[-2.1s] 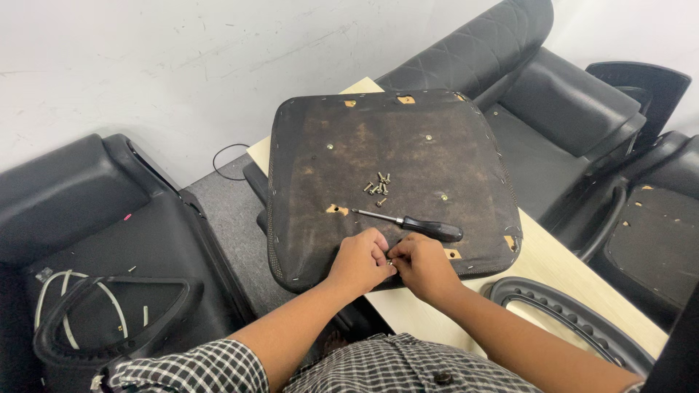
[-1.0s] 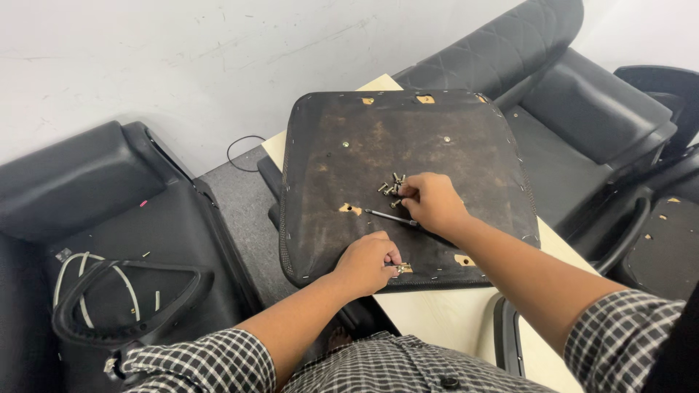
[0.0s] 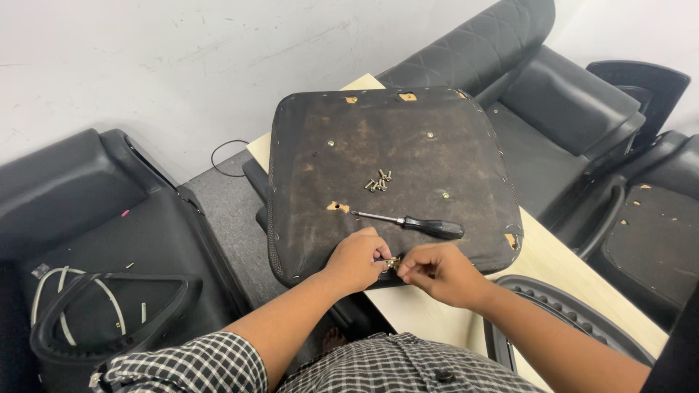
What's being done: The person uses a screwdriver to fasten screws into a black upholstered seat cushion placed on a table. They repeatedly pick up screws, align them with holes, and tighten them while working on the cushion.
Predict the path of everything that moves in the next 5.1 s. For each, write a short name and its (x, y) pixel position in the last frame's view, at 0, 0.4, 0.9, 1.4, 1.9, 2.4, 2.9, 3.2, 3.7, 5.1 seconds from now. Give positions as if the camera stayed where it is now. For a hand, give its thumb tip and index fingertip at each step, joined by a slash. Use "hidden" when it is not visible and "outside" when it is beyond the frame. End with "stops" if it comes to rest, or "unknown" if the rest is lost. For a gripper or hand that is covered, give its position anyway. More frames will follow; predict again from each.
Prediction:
left hand: (386, 266)/(385, 260) (386, 264)/(385, 261) (391, 275)/(387, 260) (387, 265)/(382, 264) (386, 268)/(384, 264) (375, 266)/(371, 262) (374, 267)/(372, 264) (375, 266)/(370, 263) (371, 264)/(364, 261) (380, 265)/(370, 261)
right hand: (406, 277)/(402, 277) (399, 278)/(397, 276) (403, 267)/(400, 265) (390, 283)/(392, 259) (398, 270)/(394, 263) (396, 271)/(389, 261) (393, 277)/(389, 262) (396, 280)/(390, 266) (388, 278)/(382, 265) (389, 272)/(385, 263)

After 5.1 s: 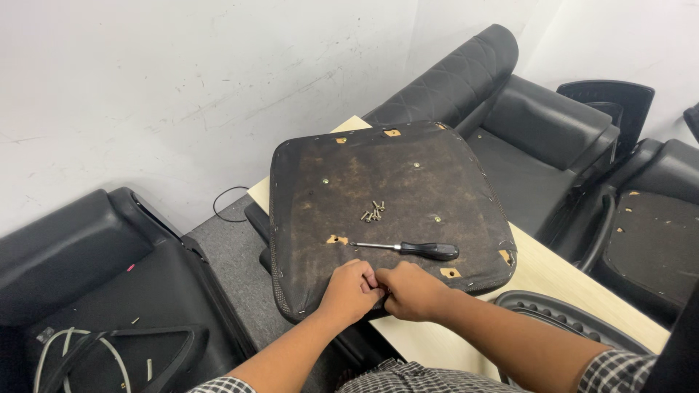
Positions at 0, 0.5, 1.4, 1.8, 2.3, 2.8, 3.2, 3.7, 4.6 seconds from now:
silver metal screw: hidden (396, 250) (381, 221) (391, 199) (366, 188) (343, 209) (289, 210) (226, 187) (219, 181)
left hand: (382, 292)/(372, 288) (373, 245)/(382, 262) (381, 226)/(382, 228) (375, 204)/(380, 213) (358, 190)/(370, 192) (335, 202)/(338, 206) (280, 216)/(288, 216) (230, 189)/(237, 189) (220, 183)/(234, 175)
right hand: (391, 298)/(386, 289) (398, 257)/(392, 252) (389, 221)/(385, 215) (393, 198)/(385, 199) (371, 199)/(370, 194) (347, 215)/(349, 210) (299, 219)/(292, 215) (256, 224)/(236, 187) (248, 212)/(213, 168)

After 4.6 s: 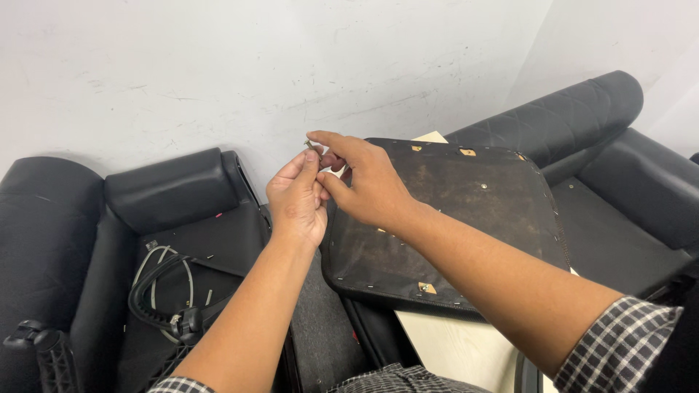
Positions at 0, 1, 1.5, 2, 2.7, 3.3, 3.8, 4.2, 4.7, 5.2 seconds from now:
silver metal screw: (311, 146) (315, 153) (337, 171) (384, 216) (433, 262) (430, 283) stops
left hand: (311, 149)/(322, 147) (317, 160)/(324, 158) (342, 177)/(349, 174) (358, 188)/(360, 192) (387, 254)/(385, 259) (415, 281)/(424, 282) (420, 283)/(429, 283) (420, 286)/(430, 285) (420, 284)/(430, 283) (426, 287)/(426, 282)
right hand: (325, 173)/(310, 134) (324, 169)/(325, 147) (338, 172)/(338, 170) (361, 178)/(361, 178) (435, 267)/(432, 257) (438, 290)/(439, 284) (438, 290)/(438, 287) (440, 288)/(436, 287) (438, 287)/(433, 284) (434, 290)/(435, 286)

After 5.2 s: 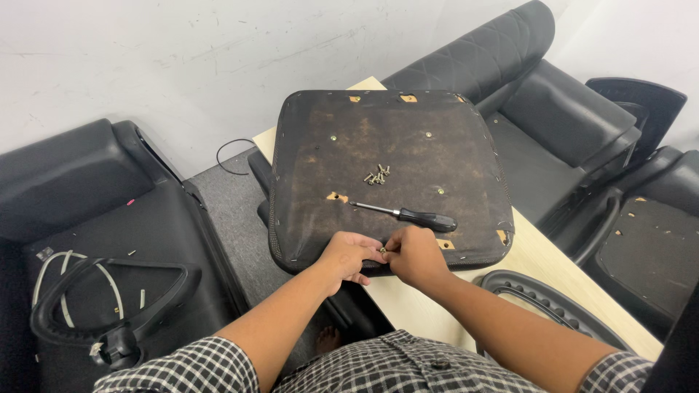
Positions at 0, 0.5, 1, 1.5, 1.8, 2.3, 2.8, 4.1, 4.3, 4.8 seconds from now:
silver metal screw: (383, 250) (385, 254) (402, 234) (400, 239) stops
small metal screw: hidden hidden hidden hidden hidden hidden (359, 230) (350, 194) stops
left hand: (380, 255)/(379, 248) (368, 246)/(368, 252) (393, 263)/(380, 257) (367, 259)/(368, 246) (364, 259)/(365, 250) (367, 256)/(368, 249) (355, 196)/(360, 207) (385, 259)/(378, 250) stops
right hand: (388, 256)/(389, 251) (395, 256)/(394, 254) (401, 242)/(398, 229) (387, 256)/(390, 254) (382, 256)/(392, 258) (377, 251)/(396, 260) (424, 228)/(427, 214) (417, 203)/(430, 184) (415, 210)/(426, 191) (401, 224)/(410, 205)

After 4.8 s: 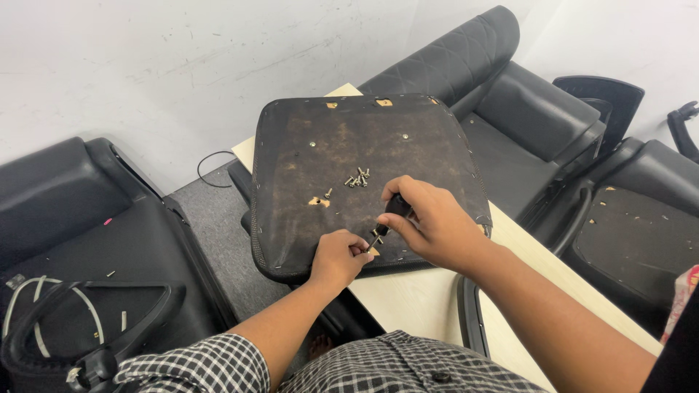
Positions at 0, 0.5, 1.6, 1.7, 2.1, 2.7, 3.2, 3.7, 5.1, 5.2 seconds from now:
black-handled screwdriver: (386, 224) (376, 229) (378, 226) (378, 229) (378, 227) (379, 224) (378, 229) (371, 226) (379, 229) (378, 222)
right hand: (380, 221)/(388, 201) (374, 221)/(387, 204) (380, 221)/(387, 209) (374, 216)/(391, 211) (383, 223)/(386, 214) (391, 221)/(381, 214) (382, 219)/(402, 210) (374, 219)/(371, 207) (371, 218)/(391, 203) (391, 220)/(380, 202)

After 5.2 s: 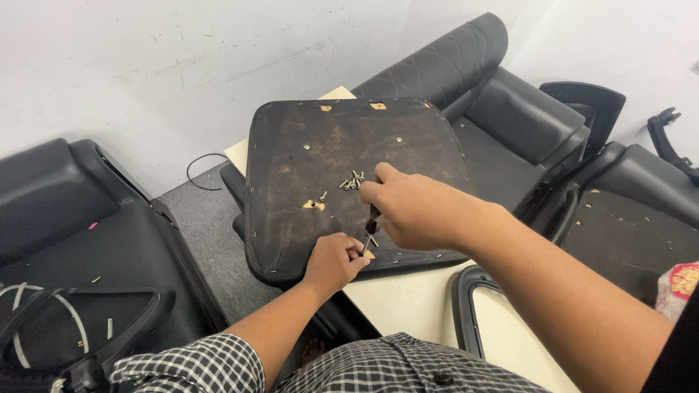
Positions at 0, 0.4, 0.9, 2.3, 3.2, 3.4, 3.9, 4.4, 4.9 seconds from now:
black-handled screwdriver: (372, 224) (371, 229) stops
right hand: (386, 222)/(375, 205) (369, 219)/(382, 208) (366, 222)/(384, 211) (368, 224)/(376, 204) (375, 228)/(364, 204) (365, 228)/(379, 211) (381, 226)/(377, 211) (363, 226)/(382, 219) (360, 215)/(381, 211)

